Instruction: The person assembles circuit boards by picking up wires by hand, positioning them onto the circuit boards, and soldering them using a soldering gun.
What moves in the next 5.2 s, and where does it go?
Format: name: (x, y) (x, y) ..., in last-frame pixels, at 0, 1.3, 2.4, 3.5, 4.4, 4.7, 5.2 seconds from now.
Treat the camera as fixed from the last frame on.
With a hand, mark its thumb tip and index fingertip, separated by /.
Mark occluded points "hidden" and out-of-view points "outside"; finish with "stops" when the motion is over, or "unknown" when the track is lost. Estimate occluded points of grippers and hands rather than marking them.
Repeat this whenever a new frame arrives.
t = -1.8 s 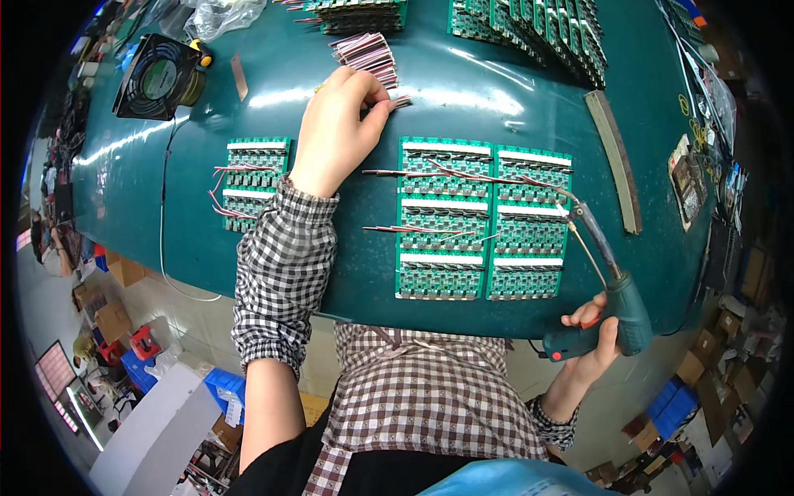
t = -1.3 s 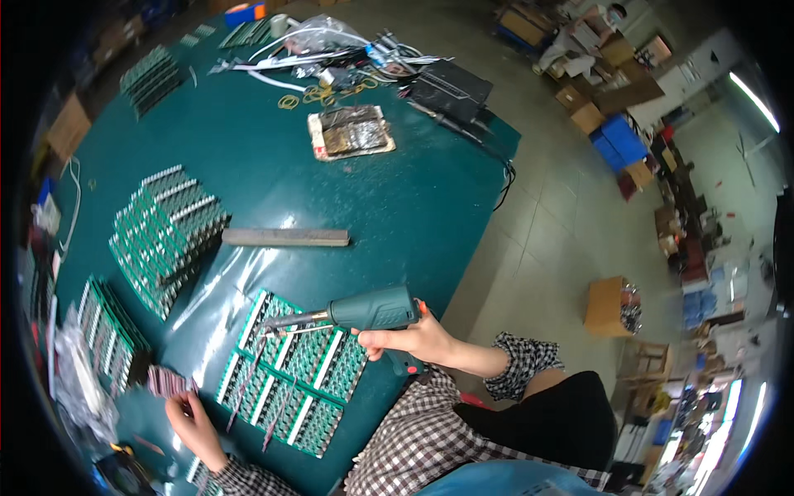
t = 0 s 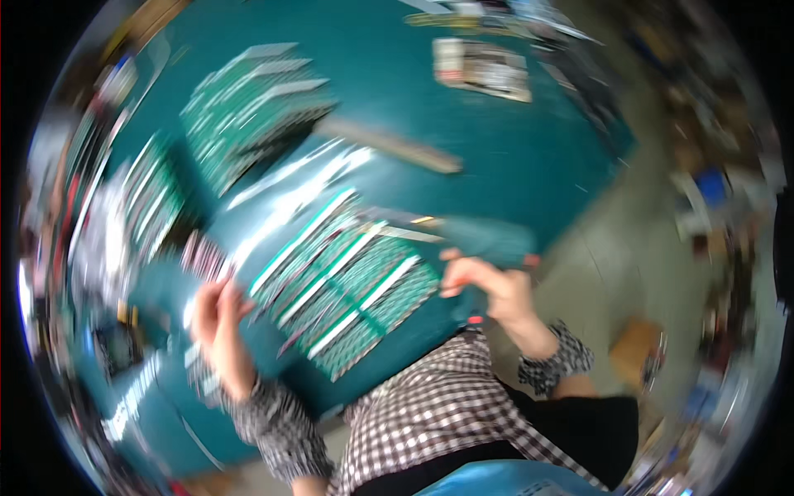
teal soldering gun: (469, 237) (499, 230) (500, 254) (492, 280) stops
short red, white and black wire: (228, 275) (328, 305) (348, 294) hidden hidden hidden hidden
left hand: (228, 289)/(224, 279) (337, 304)/(332, 301) (350, 291)/(347, 287) stops
right hand: (455, 273)/(445, 270) (511, 259)/(486, 243) (507, 285)/(489, 275) (487, 320)/(486, 296) (484, 318)/(483, 296) (480, 322)/(483, 298) (481, 324)/(483, 300)

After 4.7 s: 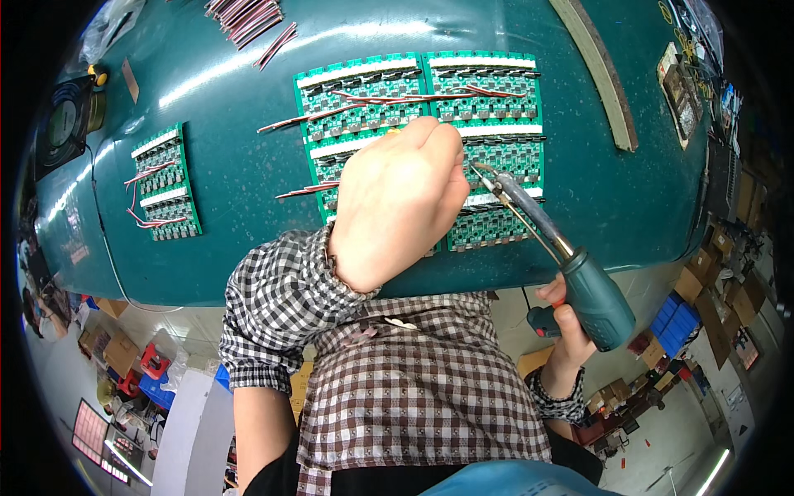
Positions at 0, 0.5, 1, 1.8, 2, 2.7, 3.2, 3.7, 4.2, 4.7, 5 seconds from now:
teal soldering gun: (583, 275) (583, 277) (588, 265) (599, 270) (591, 275) (588, 274) (585, 272) (581, 271) (605, 278) (717, 248) (699, 212)
right hand: (554, 310)/(560, 282) (551, 312)/(561, 285) (560, 300)/(564, 273) (581, 304)/(580, 264) (571, 312)/(570, 271) unknown

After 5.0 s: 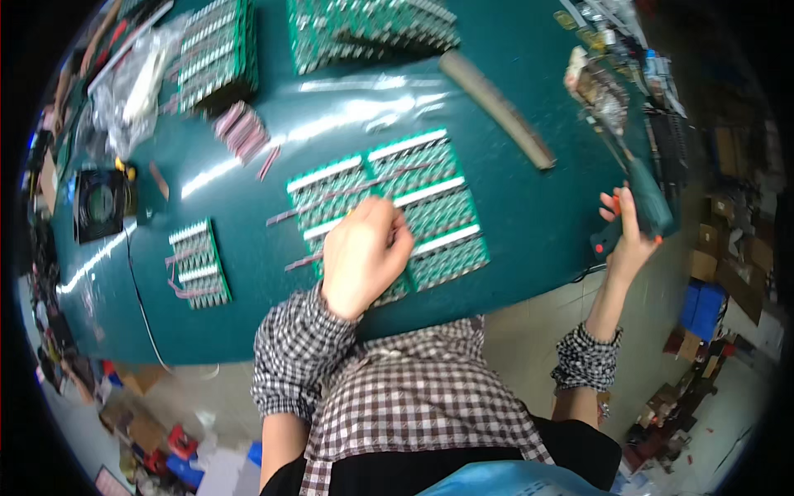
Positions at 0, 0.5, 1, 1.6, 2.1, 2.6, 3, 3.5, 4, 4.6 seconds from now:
teal soldering gun: (641, 181) (562, 274) (553, 283) (546, 265) (551, 277) (548, 282) (549, 281) (562, 272) (577, 252) (666, 181)
left hand: (399, 231)/(393, 229) (407, 232)/(403, 229) (412, 228)/(406, 225) (398, 235)/(393, 235) (411, 223)/(409, 219) (411, 227)/(410, 222) (411, 227)/(408, 221) (406, 232)/(405, 226) (413, 224)/(412, 219) (398, 233)/(392, 230)
right hand: (633, 201)/(634, 191) (556, 307)/(548, 278) (536, 309)/(535, 283) (537, 289)/(533, 272) (531, 314)/(539, 278) (522, 320)/(542, 277) (524, 319)/(542, 278) (545, 308)/(543, 282) (578, 277)/(560, 261) (654, 192)/(653, 185)

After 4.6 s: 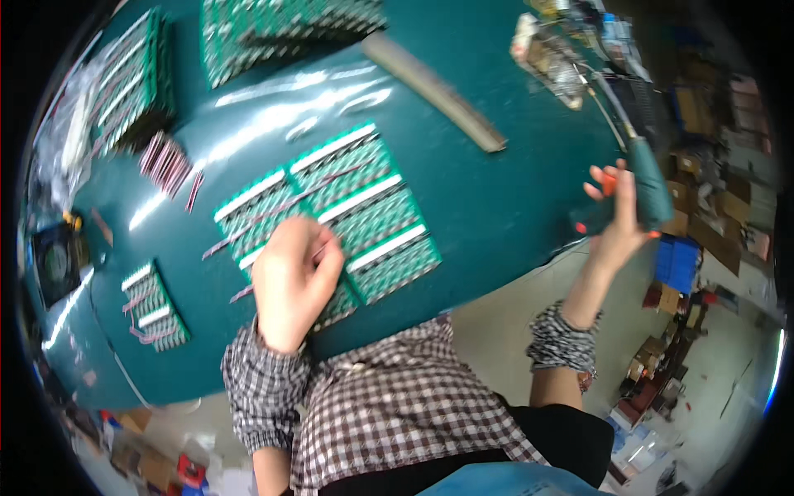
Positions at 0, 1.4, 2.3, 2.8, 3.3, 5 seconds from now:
teal soldering gun: (643, 161) (511, 266) (510, 269) (512, 269) (510, 269) (508, 274)
left hand: (330, 247)/(322, 245) (341, 236)/(338, 233) stops
right hand: (629, 175)/(627, 165) (502, 312)/(497, 278) (487, 321)/(511, 259) (486, 324)/(503, 266) (488, 321)/(501, 270) (481, 326)/(497, 278)

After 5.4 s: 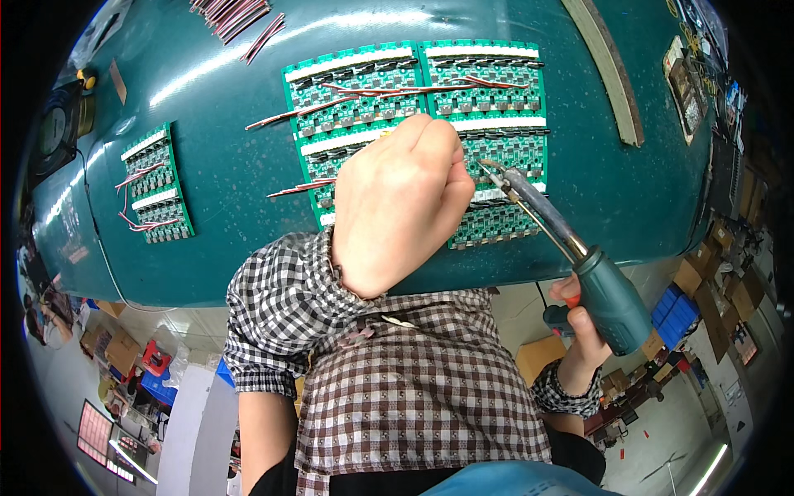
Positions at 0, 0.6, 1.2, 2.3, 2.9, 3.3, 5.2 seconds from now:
teal soldering gun: (598, 273) (601, 271) (611, 261) (594, 272) (594, 273) (592, 272) (587, 272)
right hand: (560, 317)/(585, 265) (571, 315)/(583, 265) (590, 301)/(587, 257) (557, 315)/(583, 263) (555, 315)/(590, 260) (554, 313)/(587, 260) (549, 315)/(588, 261)

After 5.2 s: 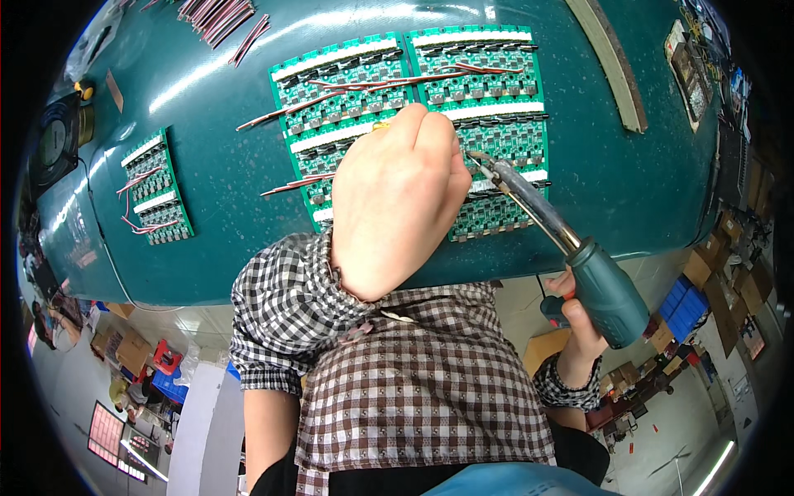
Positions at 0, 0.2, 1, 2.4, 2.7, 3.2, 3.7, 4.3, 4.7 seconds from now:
teal soldering gun: (592, 264) (592, 264) (602, 263) (670, 238) (672, 222) (672, 213) (670, 223) (670, 227) (631, 178)
green circuit board panel: (488, 131) (488, 131) (488, 131) (482, 141) hidden hidden hidden (520, 141) (506, 131)
short red, white and black wire: hidden hidden hidden (423, 170) hidden hidden (697, 343) (444, 154) (444, 154)
left hand: (445, 158)/(440, 149) (445, 158)/(440, 149) (444, 158)/(440, 149) (453, 79)/(443, 17) unknown
right hand: (552, 309)/(593, 252) (551, 310)/(594, 253) (572, 309)/(581, 260) (670, 256)/(654, 219) (673, 238)/(657, 208) (674, 229)/(659, 202) (674, 238)/(658, 209) (674, 244)/(656, 210) (640, 213)/(605, 163)

